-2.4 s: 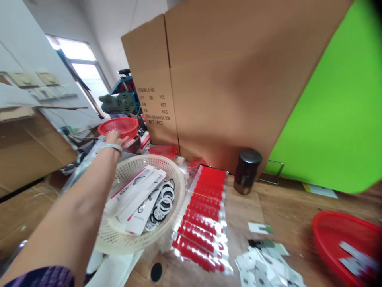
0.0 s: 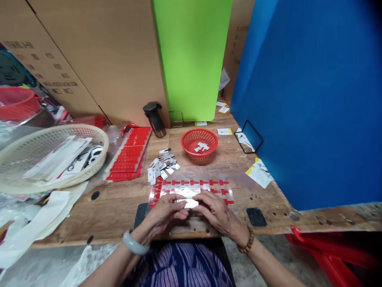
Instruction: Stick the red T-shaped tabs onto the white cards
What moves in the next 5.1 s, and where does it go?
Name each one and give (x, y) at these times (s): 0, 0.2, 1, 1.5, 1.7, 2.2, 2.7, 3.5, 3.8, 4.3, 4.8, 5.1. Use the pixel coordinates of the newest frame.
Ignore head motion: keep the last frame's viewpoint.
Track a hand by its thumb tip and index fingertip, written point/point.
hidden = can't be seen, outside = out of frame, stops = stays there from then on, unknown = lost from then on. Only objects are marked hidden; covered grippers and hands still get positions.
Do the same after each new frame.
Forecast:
small white card: (189, 203) (189, 210) (160, 190) (164, 186) (165, 185) (164, 185) (165, 186) (164, 196) (165, 196) (164, 195) stops
left hand: (190, 204)/(188, 202) (189, 210)/(187, 208) (161, 190)/(160, 188) (166, 186)/(165, 182) (166, 186)/(165, 183) (167, 186)/(165, 184) (167, 186)/(165, 183) (168, 196)/(169, 192) (169, 196)/(170, 192) (169, 195)/(169, 193) stops
right hand: (196, 206)/(192, 202) (195, 213)/(192, 209) (186, 202)/(183, 203) (176, 195)/(173, 197) (176, 196)/(173, 198) (177, 195)/(172, 198) (175, 200)/(175, 204) (175, 195)/(175, 198) (176, 196)/(175, 198) stops

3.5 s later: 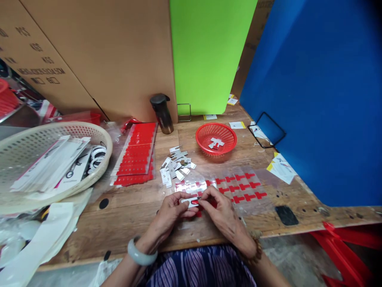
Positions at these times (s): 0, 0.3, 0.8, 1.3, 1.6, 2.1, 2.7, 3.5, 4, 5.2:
small white card: (189, 203) (190, 202) (190, 201) (188, 199) (187, 200) (187, 200) (187, 201) (185, 203) (217, 141) hidden
red T-shaped tab: (196, 203) (197, 202) (196, 202) (194, 202) (194, 202) (194, 201) (194, 202) (193, 205) (221, 142) hidden
small white card: hidden hidden hidden hidden hidden hidden hidden hidden (164, 173) (187, 183)
left hand: (195, 202)/(193, 197) (197, 202)/(195, 197) (197, 201)/(193, 198) (196, 202)/(190, 196) (195, 203)/(190, 197) (196, 205)/(191, 198) (195, 204)/(191, 198) (191, 203)/(188, 199) (166, 173)/(164, 168) (185, 188)/(182, 185)
right hand: (202, 200)/(204, 203) (203, 201)/(204, 204) (202, 202)/(203, 205) (200, 204)/(200, 208) (202, 202)/(201, 205) (202, 201)/(199, 202) (201, 200)/(198, 201) (191, 197)/(193, 204) (220, 149)/(222, 146) (193, 191)/(190, 192)

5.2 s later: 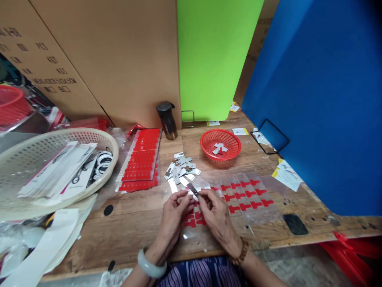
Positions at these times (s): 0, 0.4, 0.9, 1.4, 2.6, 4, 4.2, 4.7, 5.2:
small white card: (193, 190) (191, 203) (194, 211) (178, 198) (192, 205) (193, 215) stops
left hand: (192, 195)/(188, 191) (194, 201)/(195, 204) (196, 210)/(196, 214) (181, 199)/(179, 202) (195, 205)/(192, 202) (198, 218)/(200, 208) (199, 218)/(201, 208) stops
right hand: (199, 198)/(196, 199) (199, 197)/(198, 195) (196, 208)/(194, 205) (208, 199)/(207, 199) (209, 222)/(202, 223) (207, 213)/(208, 216) stops

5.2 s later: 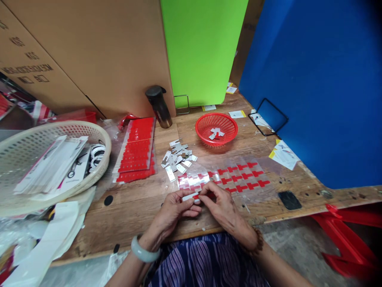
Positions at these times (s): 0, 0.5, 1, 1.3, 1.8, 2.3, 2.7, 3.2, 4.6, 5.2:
small white card: hidden hidden hidden hidden hidden hidden hidden hidden (165, 153) (173, 174)
left hand: (199, 199)/(198, 193) (197, 198)/(194, 192) (197, 198)/(195, 192) (197, 199)/(195, 192) (197, 199)/(195, 194) (197, 200)/(194, 193) (194, 202)/(191, 195) (194, 201)/(191, 197) (167, 156)/(162, 154) (176, 172)/(172, 170)
right hand: (203, 196)/(203, 198) (201, 199)/(201, 202) (203, 197)/(201, 198) (204, 195)/(201, 197) (204, 195)/(200, 198) (204, 195)/(199, 195) (206, 186)/(202, 192) (195, 188)/(196, 198) (203, 188)/(199, 180) (202, 178)/(197, 176)

